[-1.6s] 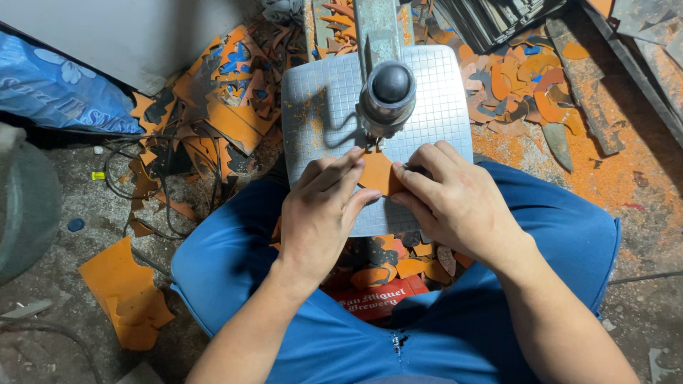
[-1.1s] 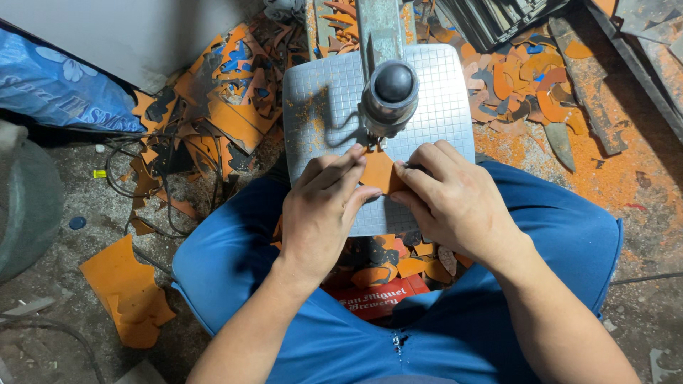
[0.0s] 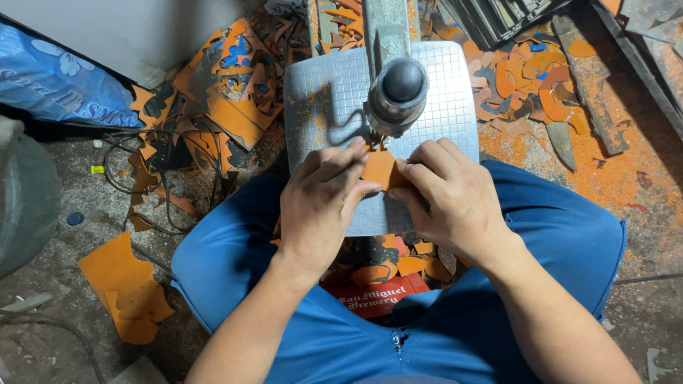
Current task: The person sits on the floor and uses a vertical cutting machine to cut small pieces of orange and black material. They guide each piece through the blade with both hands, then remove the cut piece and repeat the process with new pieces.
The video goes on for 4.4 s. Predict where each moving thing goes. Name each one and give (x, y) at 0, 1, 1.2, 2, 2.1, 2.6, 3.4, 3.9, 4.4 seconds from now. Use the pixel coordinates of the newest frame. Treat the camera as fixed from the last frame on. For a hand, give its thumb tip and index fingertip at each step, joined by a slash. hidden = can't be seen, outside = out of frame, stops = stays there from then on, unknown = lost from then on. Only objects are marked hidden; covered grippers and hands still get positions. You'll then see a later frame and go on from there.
curved orange sheet piece: (381, 170) (378, 166) (378, 166) (378, 164) (379, 163) (380, 161) (383, 158) stops
left hand: (376, 188)/(364, 156) (375, 180)/(364, 147) (375, 178)/(364, 149) (370, 177)/(364, 145) (376, 180)/(365, 142) (376, 169)/(361, 139) (375, 159)/(365, 131) (372, 157)/(363, 124) (373, 155)/(369, 121)
right hand: (398, 194)/(400, 172) (391, 188)/(399, 172) (390, 187)/(398, 171) (386, 181)/(396, 163) (385, 180)/(395, 162) (379, 177)/(405, 171) (392, 182)/(406, 173) (387, 180)/(406, 169) (383, 176)/(408, 131)

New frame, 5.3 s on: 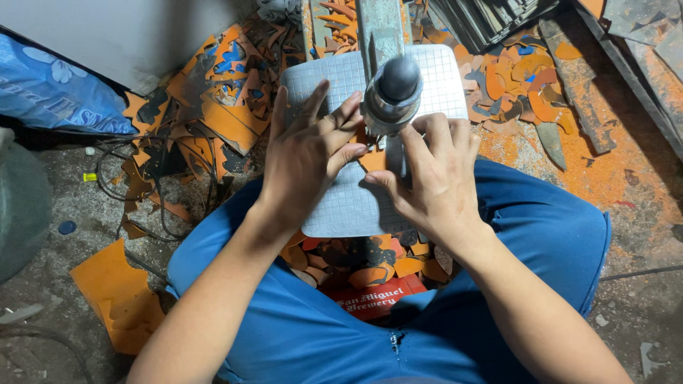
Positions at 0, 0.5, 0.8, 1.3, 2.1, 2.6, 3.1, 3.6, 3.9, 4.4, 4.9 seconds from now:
curved orange sheet piece: (369, 151) (368, 149) (367, 147) (365, 140) (364, 137) (363, 133) (363, 130) (363, 127) (362, 126) (327, 164) (369, 220)
left hand: (365, 150)/(361, 125) (364, 149)/(356, 120) (362, 143)/(358, 115) (359, 137)/(355, 116) (353, 124)/(361, 113) (359, 120)/(360, 111) (362, 115)/(373, 98) (361, 109)/(370, 98) (363, 104)/(369, 94) (310, 175)/(312, 155) (365, 238)/(346, 211)
right hand: (365, 177)/(398, 131) (364, 173)/(400, 129) (362, 171)/(402, 131) (360, 168)/(399, 118) (357, 165)/(401, 120) (352, 159)/(404, 119) (347, 149)/(399, 115) (345, 146)/(398, 122) (346, 152)/(409, 122) (382, 186)/(416, 117) (399, 233)/(419, 179)

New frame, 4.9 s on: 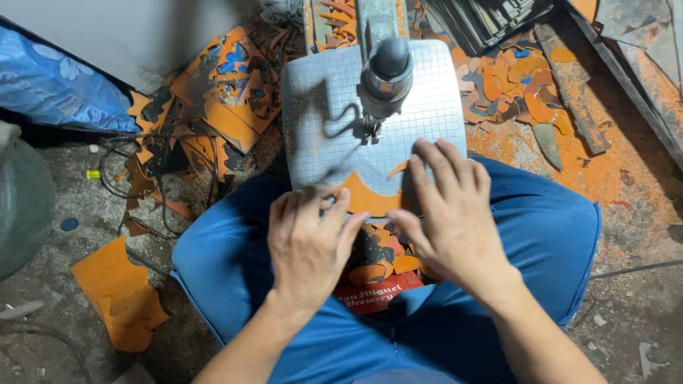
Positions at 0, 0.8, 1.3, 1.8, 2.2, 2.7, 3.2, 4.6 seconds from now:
curved black sheet piece: hidden hidden hidden (395, 207) (391, 185) (388, 167) stops
left hand: (365, 218)/(345, 191) (381, 248)/(375, 245) (385, 238)/(381, 234) (384, 201)/(377, 173) (378, 196)/(360, 161) (391, 191)/(363, 149) (393, 189)/(364, 145) (391, 188)/(364, 143)
right hand: (398, 214)/(417, 160) (514, 120)/(517, 128) (475, 296)/(474, 289) (428, 205)/(419, 197) (413, 186)/(412, 175) (404, 197)/(401, 155) (407, 191)/(402, 151) (404, 191)/(401, 149)

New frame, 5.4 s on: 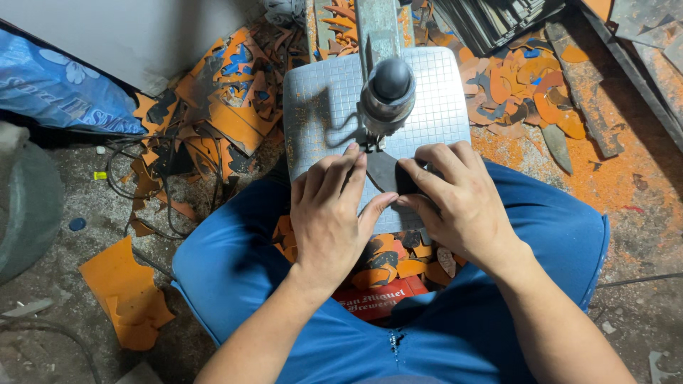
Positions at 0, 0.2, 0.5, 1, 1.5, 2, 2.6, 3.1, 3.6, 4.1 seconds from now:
left hand: (392, 199)/(363, 156) (391, 198)/(364, 155) (390, 198)/(365, 154) (388, 196)/(364, 155) (391, 192)/(363, 154) (387, 189)/(364, 149) (387, 189)/(364, 148) (384, 188)/(362, 144) (382, 188)/(363, 141) (383, 187)/(364, 138)
right hand: (403, 203)/(401, 161) (403, 202)/(401, 160) (402, 201)/(403, 159) (398, 199)/(406, 158) (394, 197)/(407, 159) (392, 196)/(407, 159) (386, 197)/(406, 160) (384, 196)/(405, 161) (379, 196)/(404, 161) (377, 195)/(403, 161)

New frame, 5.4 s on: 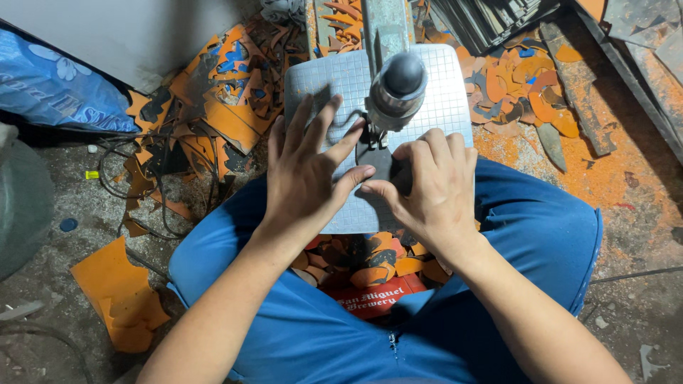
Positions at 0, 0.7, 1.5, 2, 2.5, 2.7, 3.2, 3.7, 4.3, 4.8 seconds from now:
curved black sheet piece: (374, 158) (371, 152) (369, 147) (366, 146) (366, 153) (370, 153) (367, 154) (366, 152) (363, 150) (364, 147)
left hand: (372, 169)/(358, 127) (368, 164)/(361, 117) (361, 159)/(361, 115) (360, 156)/(359, 112) (357, 153)/(353, 134) (360, 161)/(359, 148) (374, 172)/(360, 145) (371, 167)/(361, 149) (370, 167)/(357, 140) (371, 165)/(359, 136)
right hand: (366, 186)/(402, 155) (358, 181)/(400, 131) (352, 177)/(389, 110) (351, 170)/(382, 104) (407, 164)/(417, 116) (434, 143)/(410, 121) (422, 147)/(404, 128) (422, 144)/(403, 127) (422, 144)/(411, 131) (419, 143)/(414, 133)

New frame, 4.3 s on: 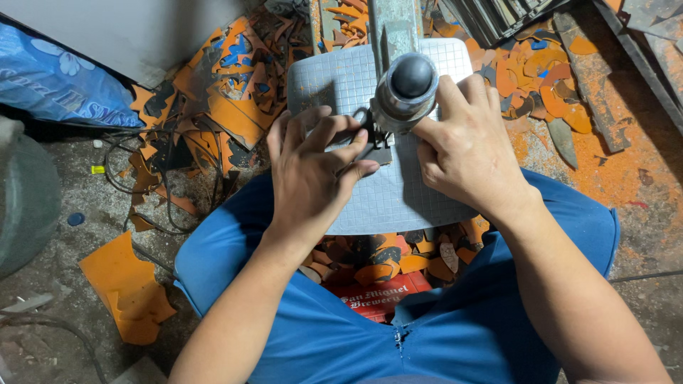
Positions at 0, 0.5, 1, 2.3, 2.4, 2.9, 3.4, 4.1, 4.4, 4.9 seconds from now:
curved black sheet piece: (370, 150) (371, 147) (370, 144) (368, 134) (368, 133) (367, 130) (365, 125) (281, 114) hidden hidden
left hand: (377, 168)/(364, 140) (378, 166)/(366, 136) (377, 164)/(366, 132) (371, 152)/(364, 127) (370, 152)/(365, 123) (369, 151)/(363, 119) (368, 148)/(363, 118) (307, 110)/(296, 82) (310, 198)/(310, 170) (390, 273)/(387, 264)
right hand: (430, 144)/(419, 132) (427, 144)/(422, 133) (429, 142)/(421, 130) (429, 137)/(419, 126) (429, 137)/(422, 127) (429, 138)/(428, 130) (429, 138)/(430, 130) (406, 146)/(413, 118) (550, 86)/(567, 30) (614, 111)/(596, 106)

